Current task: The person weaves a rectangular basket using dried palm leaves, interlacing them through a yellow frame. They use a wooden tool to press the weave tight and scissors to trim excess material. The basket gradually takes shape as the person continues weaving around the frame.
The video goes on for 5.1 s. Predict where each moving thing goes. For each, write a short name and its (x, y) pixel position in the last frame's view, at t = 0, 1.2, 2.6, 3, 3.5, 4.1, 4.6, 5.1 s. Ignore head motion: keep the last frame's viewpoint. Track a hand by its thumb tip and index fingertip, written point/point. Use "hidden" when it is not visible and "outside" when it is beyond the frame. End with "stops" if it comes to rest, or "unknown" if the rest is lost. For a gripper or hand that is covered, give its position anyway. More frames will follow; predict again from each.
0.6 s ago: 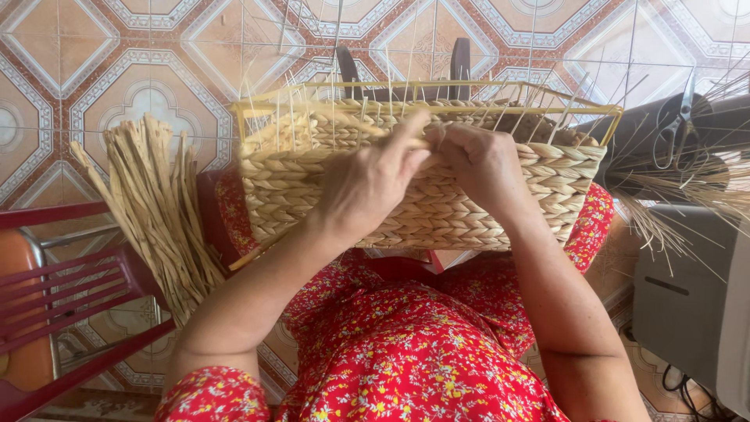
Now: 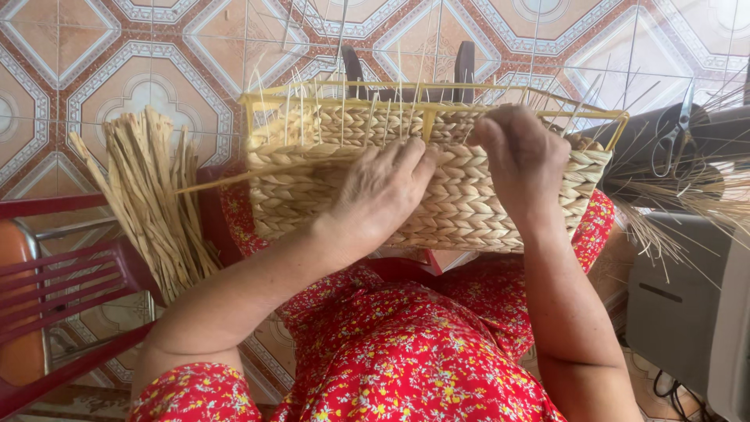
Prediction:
long dried palm leaf strand: hidden (509, 58) (398, 139) (408, 145) (329, 149) (308, 172) (285, 153) (279, 205)
dried palm leaf strand: (281, 169) (398, 203) (404, 211) (404, 211) (404, 211) (292, 229) (370, 78) (284, 92)
left hand: (404, 167)/(422, 148) (421, 129)/(422, 143) (392, 157)/(394, 164) (390, 157)/(391, 157) (334, 152)/(338, 157) (435, 237)/(430, 160) (421, 162)/(405, 152) (420, 161)/(423, 155)
right hand: (468, 128)/(468, 123) (446, 156)/(434, 146) (590, 193)/(590, 177) (598, 186)/(613, 173) (603, 187)/(612, 173) (486, 164)/(481, 151) (426, 150)/(434, 142) (435, 146)/(433, 143)

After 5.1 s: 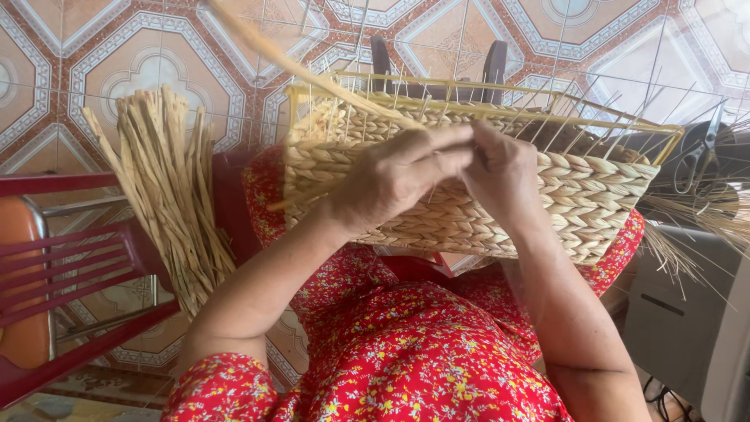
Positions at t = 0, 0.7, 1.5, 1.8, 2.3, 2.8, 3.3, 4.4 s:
woven rectangular basket with yellow frame: (471, 170) (473, 170) (476, 169) (472, 167) (473, 170) (475, 169) (472, 171) (453, 163)
long dried palm leaf strand: (307, 196) (342, 186) (376, 176) (264, 205) (346, 64) (430, 62) (369, 121) (346, 133)
dried palm leaf strand: (316, 80) (288, 147) (325, 126) (301, 139) (282, 121) (294, 126) (296, 187) (379, 160)
left hand: (452, 160)/(456, 153) (397, 142)/(403, 135) (387, 142)/(384, 137) (388, 167)/(392, 126) (411, 144)/(390, 138) (406, 124)/(407, 130) (408, 150)/(398, 151) (216, 184)/(206, 183)
right hand: (463, 145)/(462, 142) (441, 148)/(441, 136) (435, 145)/(437, 138) (438, 133)/(445, 121) (424, 138)/(421, 132) (433, 132)/(435, 127) (419, 135)/(412, 133) (565, 171)/(557, 172)

